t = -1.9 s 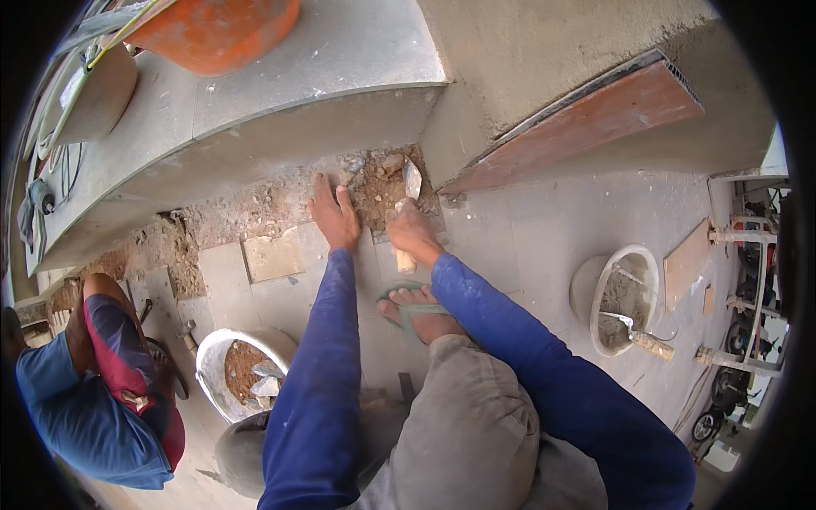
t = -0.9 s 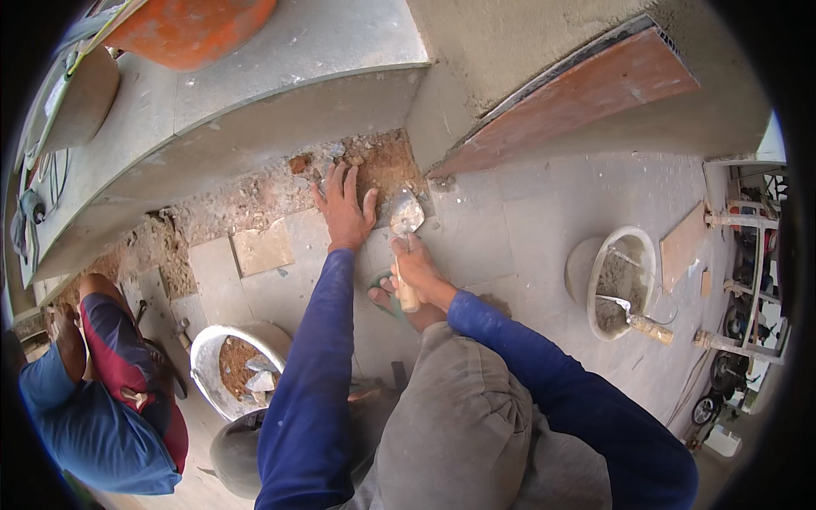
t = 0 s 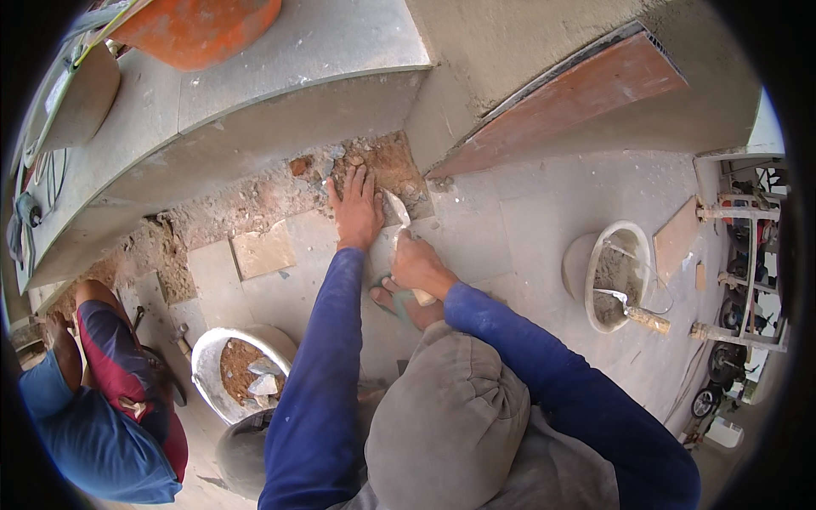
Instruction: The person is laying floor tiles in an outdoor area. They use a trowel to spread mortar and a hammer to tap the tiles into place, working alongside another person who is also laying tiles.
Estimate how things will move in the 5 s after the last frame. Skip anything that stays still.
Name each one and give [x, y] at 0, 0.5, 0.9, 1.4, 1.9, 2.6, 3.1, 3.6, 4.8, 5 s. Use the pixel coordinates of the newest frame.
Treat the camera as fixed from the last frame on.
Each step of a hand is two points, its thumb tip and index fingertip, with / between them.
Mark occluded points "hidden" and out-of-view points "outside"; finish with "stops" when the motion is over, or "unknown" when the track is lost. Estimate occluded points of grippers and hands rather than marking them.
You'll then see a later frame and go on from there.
wooden-handled pointed trowel: [405, 236] [417, 234] [411, 220] [403, 195] [391, 206] [379, 202] [261, 376] [386, 234] [441, 233] [426, 225]
scoop of rubble and stones: [321, 163] [321, 163] [321, 163] [321, 163] [362, 156] [336, 164] [226, 384] [257, 381] stops
left hand: [377, 197]/[374, 174] [385, 198]/[367, 171] [355, 185]/[325, 170] [300, 169]/[278, 166] [350, 159]/[344, 151] [299, 162]/[316, 148] [210, 422]/[200, 390] [294, 259]/[267, 259] [310, 227]/[291, 222] [313, 224]/[294, 219]
right hand: [391, 257]/[409, 242] [392, 271]/[411, 231] [393, 238]/[410, 229] [390, 197]/[400, 201] [385, 201]/[387, 200] [367, 205]/[375, 198] [279, 393]/[275, 371] [391, 260]/[391, 237] [450, 252]/[448, 231] [435, 236]/[434, 219]

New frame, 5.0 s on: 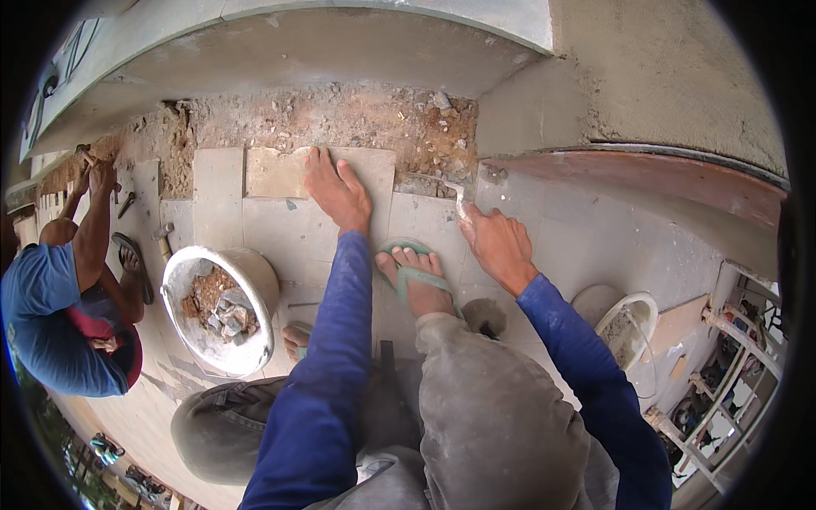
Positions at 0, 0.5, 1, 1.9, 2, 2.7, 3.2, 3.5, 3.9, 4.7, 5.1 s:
wooden-handled pointed trowel: [462, 208] [467, 206] [468, 227] [433, 193] [429, 183] [397, 106] [410, 120] [396, 158] [389, 159] [416, 161] [421, 164]
left hand: [342, 161]/[322, 148] [338, 163]/[320, 150] [345, 164]/[326, 148] [352, 158]/[337, 141] [356, 157]/[339, 140] [346, 144]/[325, 129] [367, 137]/[349, 118] [319, 180]/[287, 182] [355, 166]/[329, 148] [329, 167]/[307, 154] [328, 166]/[307, 153]
right hand: [467, 224]/[472, 205] [470, 224]/[476, 207] [473, 248]/[475, 227] [428, 212]/[439, 195] [424, 204]/[435, 188] [397, 130]/[405, 115] [407, 141]/[421, 126] [395, 177]/[407, 159] [393, 176]/[403, 161] [410, 180]/[422, 172] [422, 180]/[433, 171]

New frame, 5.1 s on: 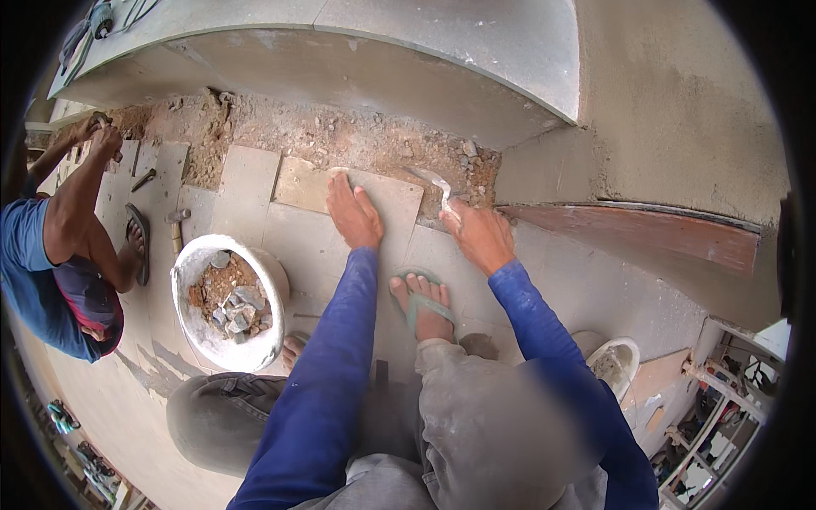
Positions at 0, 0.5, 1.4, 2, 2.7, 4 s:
wooden-handled pointed trowel: [446, 201] [433, 189] [454, 196] [453, 211] [452, 208] [456, 216]
white bucket of rubble: [229, 302] [229, 302] [229, 302] [229, 302] [262, 273] [215, 383]
left hand: [359, 188]/[341, 172] [375, 188]/[348, 170] [434, 14]/outside [207, 208]/[194, 186] [261, 343]/[253, 329] [278, 372]/[266, 364]
right hand: [446, 215]/[455, 210] [432, 206]/[443, 204] [451, 215]/[457, 212] [445, 243]/[453, 230] [443, 230]/[454, 219] [457, 231]/[466, 228]

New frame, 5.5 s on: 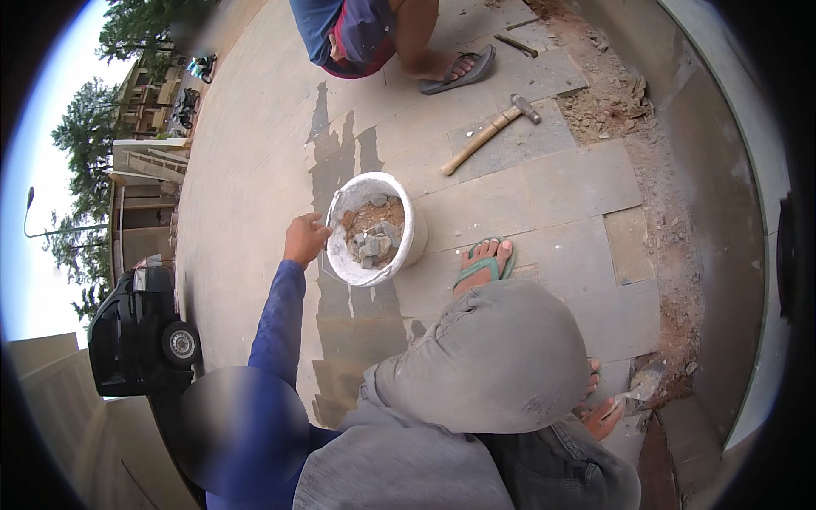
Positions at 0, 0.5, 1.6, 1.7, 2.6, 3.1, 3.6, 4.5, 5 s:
wooden-handled pointed trowel: [632, 395] [638, 386] hidden hidden [638, 424] stops
white bucket of rubble: [374, 229] [391, 240] [391, 240] [391, 240] hidden hidden hidden hidden hidden
wooden-handled hammer: [490, 133] [490, 133] [490, 133] [488, 140] [595, 247] [594, 388] [629, 413] [700, 397] [702, 413]
steel chisel: [516, 45] [516, 45] [552, 58] [541, 65] [768, 175] [708, 294] [719, 297] [716, 341] [714, 344]
left hand: [324, 227]/[317, 215] [536, 127]/[534, 124] [547, 58]/[551, 52] [540, 65]/[543, 54] unknown
right hand: [609, 402]/[612, 399] [617, 400]/[620, 402] [495, 190]/[499, 173] [458, 174]/[463, 159] [576, 288]/[589, 291] [562, 398]/[569, 402] [614, 409]/[619, 409] [686, 397]/[695, 409] [688, 411]/[698, 426]

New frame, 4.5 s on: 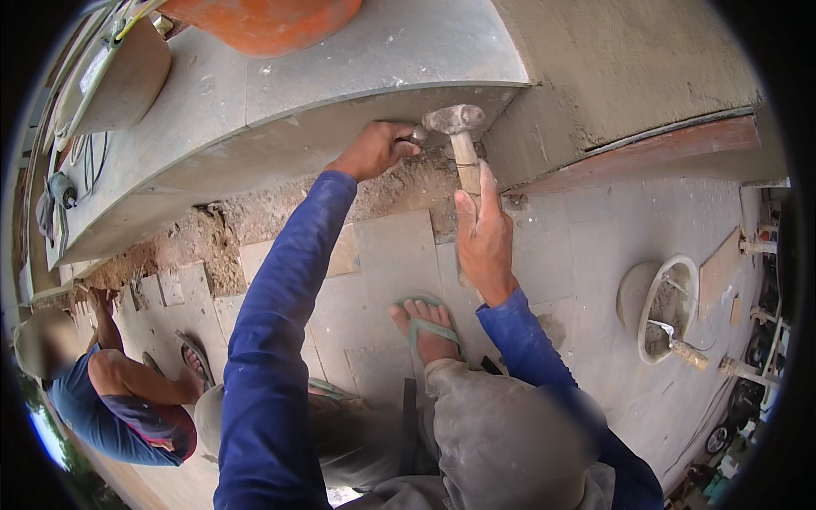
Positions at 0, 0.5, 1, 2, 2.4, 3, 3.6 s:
wooden-handled hammer: [467, 163] [484, 159] [533, 175] [539, 155] [557, 178] [497, 187] [475, 245]
steel chisel: [416, 136] [420, 139] [426, 136] [414, 140] [421, 138] [417, 142] [386, 184]
left hand: [416, 150]/[417, 138] [419, 152]/[419, 137] [422, 150]/[422, 137] [412, 149]/[412, 138] [417, 153]/[418, 140] [414, 154]/[408, 142] [418, 205]/[425, 194]
right hand: [460, 195]/[483, 164] [475, 191]/[502, 156] [485, 191]/[511, 160] [486, 180]/[517, 149] [495, 187]/[517, 161] [482, 205]/[503, 174] [498, 285]/[514, 259]

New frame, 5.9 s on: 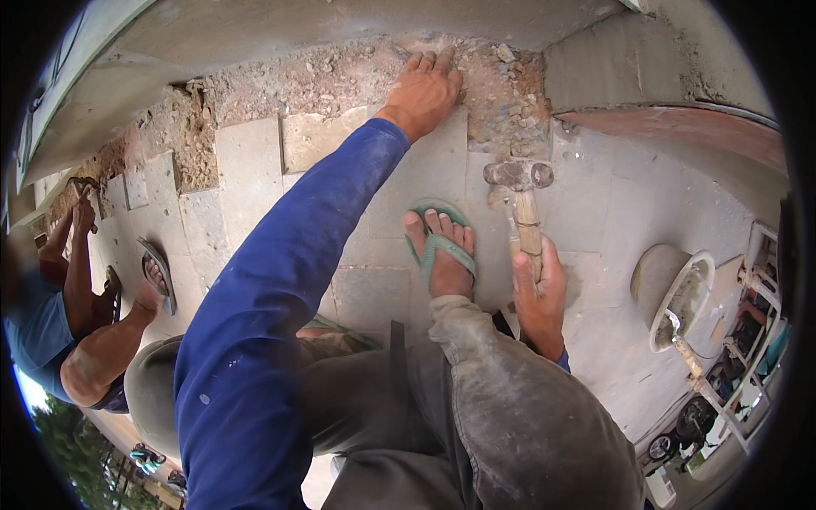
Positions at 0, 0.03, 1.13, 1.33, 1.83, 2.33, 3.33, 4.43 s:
wooden-handled hammer: [527, 219] [526, 221] [542, 222] [540, 221] [543, 212] [566, 188] [553, 165] [536, 205]
steel chisel: [414, 54] [410, 52] hidden hidden hidden hidden hidden [372, 94]
left hand: [444, 88]/[448, 73] [442, 84]/[447, 68] [461, 94]/[470, 84] [459, 94]/[467, 84] [470, 118]/[482, 107] [486, 99]/[499, 87] [484, 97]/[499, 85] [416, 81]/[408, 73]
right hand: [517, 253]/[525, 237] [517, 254]/[525, 237] [532, 255]/[534, 241] [531, 253]/[532, 241] [532, 242]/[534, 231] [549, 195]/[537, 187] [542, 180]/[541, 178] [526, 224]/[536, 214]

